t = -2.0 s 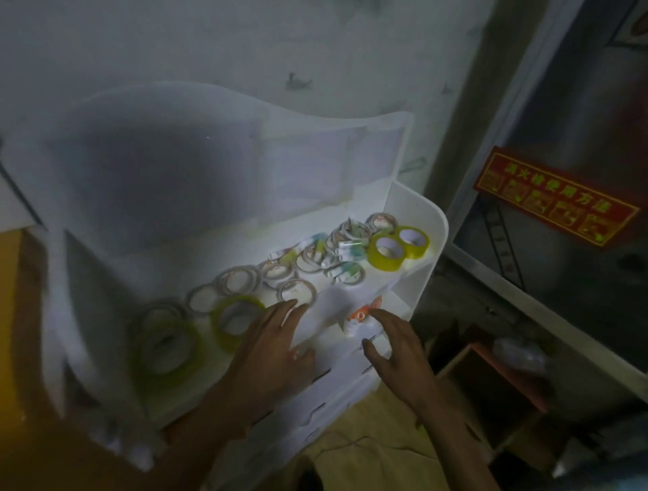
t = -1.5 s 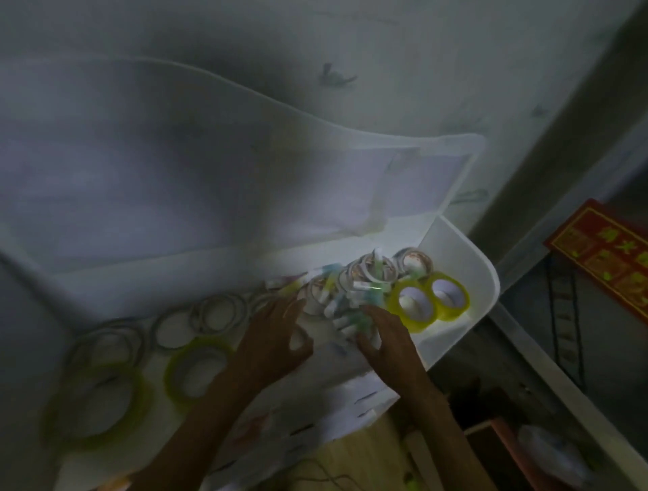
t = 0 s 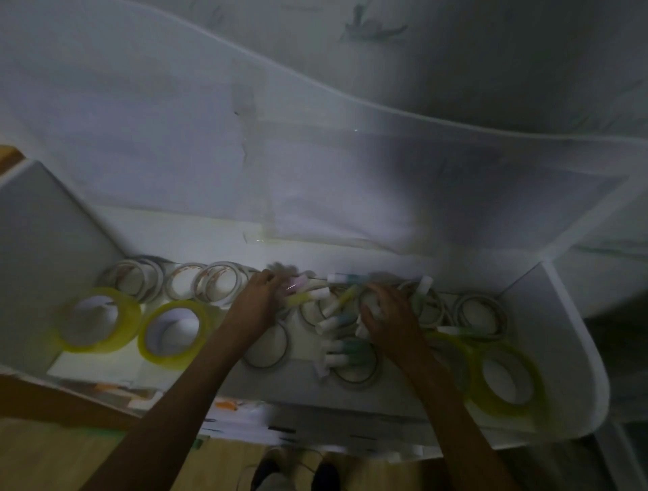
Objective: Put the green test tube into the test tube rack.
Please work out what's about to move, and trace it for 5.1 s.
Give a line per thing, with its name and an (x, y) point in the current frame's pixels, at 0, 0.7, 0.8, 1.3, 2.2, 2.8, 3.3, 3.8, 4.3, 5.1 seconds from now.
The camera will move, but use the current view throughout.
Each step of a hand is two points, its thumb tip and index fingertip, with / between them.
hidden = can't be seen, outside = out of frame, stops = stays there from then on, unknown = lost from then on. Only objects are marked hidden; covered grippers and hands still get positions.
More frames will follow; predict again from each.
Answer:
pink test tube: (294, 283) (269, 271) (256, 277) (232, 275) (224, 272) (239, 280) (220, 334) outside outside outside
yellow test tube: (307, 297) (307, 297) (307, 297) (297, 276) (291, 278) (369, 306) (359, 372) (105, 428) outside outside
left hand: (276, 319)/(290, 284) (268, 286)/(271, 251) (259, 293)/(264, 249) (237, 291)/(237, 252) (229, 293)/(226, 250) (246, 300)/(239, 257) (230, 364)/(216, 313) outside outside outside
right hand: (367, 303)/(367, 290) (334, 297)/(336, 279) (326, 296)/(330, 277) (312, 297)/(314, 285) (308, 290)/(307, 281) (389, 295)/(396, 283) (367, 356)/(382, 329) (172, 387)/(183, 387) outside outside

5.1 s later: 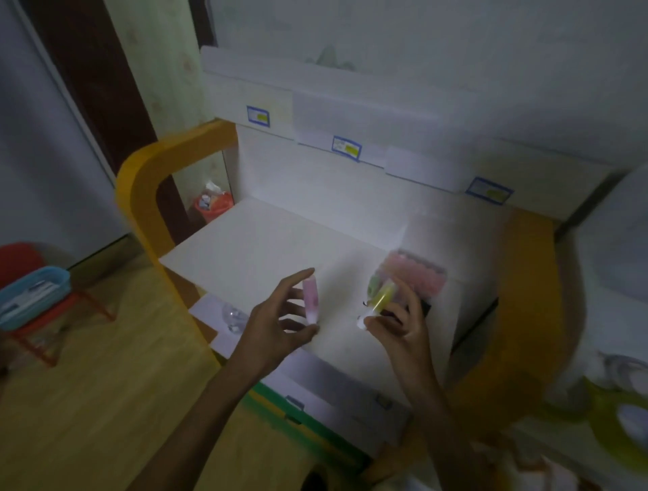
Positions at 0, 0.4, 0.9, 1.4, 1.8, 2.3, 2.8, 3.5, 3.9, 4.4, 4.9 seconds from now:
pink test tube: (311, 300) (346, 253) (364, 244) (366, 240) (366, 241) (371, 245) (373, 246) (381, 246) (415, 274) (409, 298) (405, 301)
yellow test tube: (377, 305) (418, 274) (414, 281) (413, 266) (411, 271) (410, 270) (408, 273) (399, 261) hidden hidden hidden
left hand: (320, 325)/(312, 271) (352, 275)/(353, 233) (365, 260)/(373, 228) (365, 258)/(374, 224) (366, 258)/(373, 225) (370, 262)/(378, 228) (373, 264)/(382, 229) (382, 262)/(389, 231) (415, 275)/(421, 272) (397, 302)/(408, 294) (395, 301)/(408, 291)
right hand: (370, 320)/(395, 284) (415, 292)/(445, 273) (422, 303)/(447, 293) (417, 293)/(424, 279) (416, 296)/(421, 281) (423, 303)/(417, 287) (416, 313)/(416, 288) (418, 310)/(425, 274) (429, 315)/(445, 287) (430, 301)/(445, 285) (431, 301)/(445, 288)

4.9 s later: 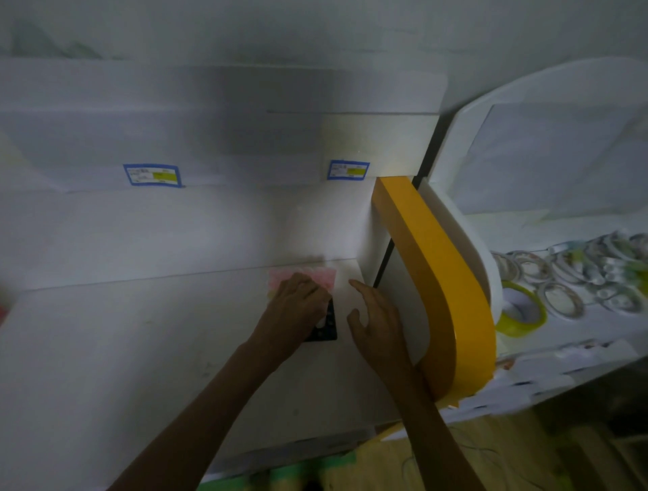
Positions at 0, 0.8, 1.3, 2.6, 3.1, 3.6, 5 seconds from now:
blue test tube: hidden hidden hidden (593, 271) (593, 271) (593, 271) (647, 348)
green test tube: hidden hidden hidden (617, 279) (617, 279) (617, 279) (640, 292)
left hand: (312, 322)/(319, 304) (312, 342)/(321, 303) (369, 403)/(376, 334) outside/(606, 307) (641, 297)/(601, 274) (613, 274)/(598, 275) outside
right hand: (351, 309)/(353, 283) (350, 325)/(355, 293) (416, 414)/(422, 372) outside outside (635, 267)/(623, 260) outside

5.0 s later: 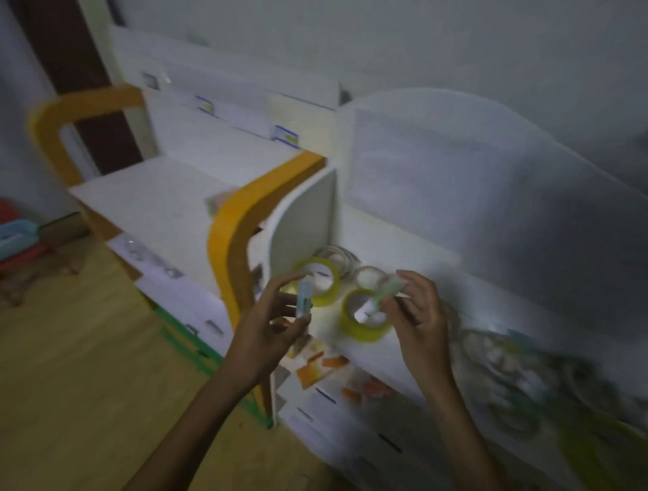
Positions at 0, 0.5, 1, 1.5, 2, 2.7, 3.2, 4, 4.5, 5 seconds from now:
blue test tube: (304, 300) (112, 260) (128, 196) (187, 187) (190, 185) (184, 181) (185, 180) (221, 172) (244, 199) (250, 212)
green test tube: (380, 299) (159, 259) (171, 209) (213, 207) (199, 204) stops
left hand: (311, 318)/(307, 276) (113, 272)/(96, 236) (131, 207)/(119, 178) (185, 194)/(183, 171) (183, 191)/(184, 168) (177, 186)/(178, 163) (176, 185)/(178, 162) (212, 175)/(212, 155) (237, 189)/(243, 195) (234, 208)/(243, 201)
right hand: (384, 300)/(396, 275) (159, 256)/(153, 235) (173, 208)/(173, 194) (215, 205)/(223, 196) (201, 209)/(205, 195) (202, 210)/(209, 203) (199, 219)/(211, 201) (222, 213)/(241, 202) (229, 206)/(253, 207) (232, 207)/(255, 205)

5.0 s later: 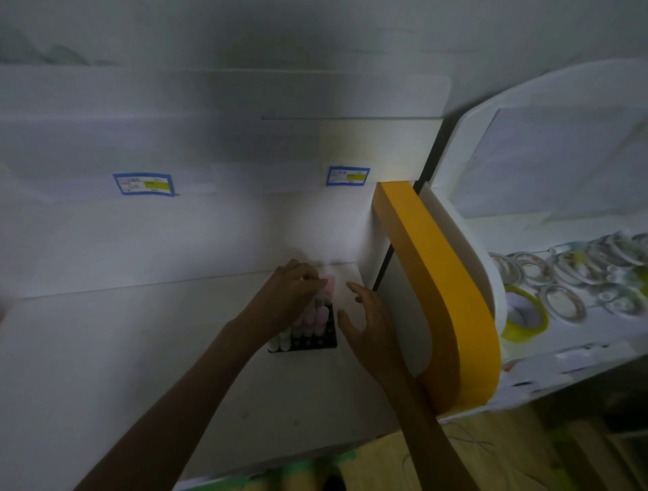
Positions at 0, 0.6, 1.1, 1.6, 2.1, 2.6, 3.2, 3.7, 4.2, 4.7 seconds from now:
green test tube: hidden hidden hidden hidden (610, 292) (610, 292) (610, 292) (606, 291) (617, 286) outside
blue test tube: hidden hidden hidden hidden hidden (630, 280) (630, 280) (616, 279) outside outside
left hand: (303, 304)/(319, 288) (315, 311)/(320, 280) (314, 321)/(305, 278) (456, 385)/(438, 298) outside outside outside/(622, 286) (625, 313)/(626, 297) (641, 295)/(622, 278) outside
right hand: (338, 309)/(347, 284) (338, 310)/(348, 287) (327, 324)/(338, 293) (501, 380)/(514, 318) outside outside outside (634, 297)/(634, 283) outside outside

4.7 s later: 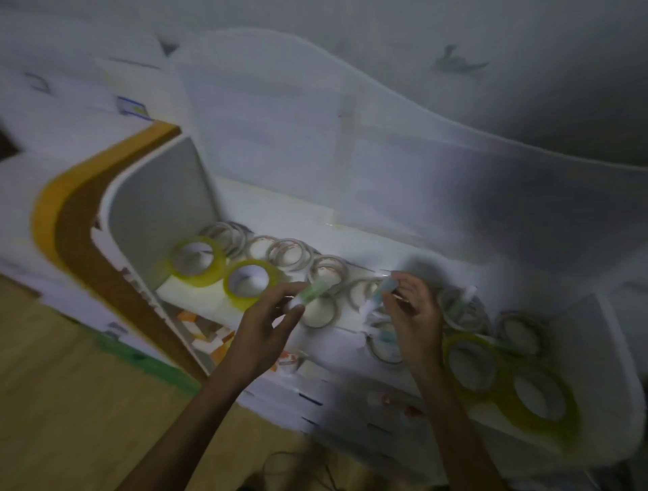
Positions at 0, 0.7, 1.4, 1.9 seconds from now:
green test tube: (311, 293) outside outside (30, 171)
blue test tube: (379, 295) (14, 282) outside (88, 204)
left hand: (298, 305)/(301, 290) outside outside (30, 183)/(18, 150)
right hand: (381, 293)/(387, 279) (14, 274)/(0, 256) (1, 220)/outside (93, 201)/(97, 191)

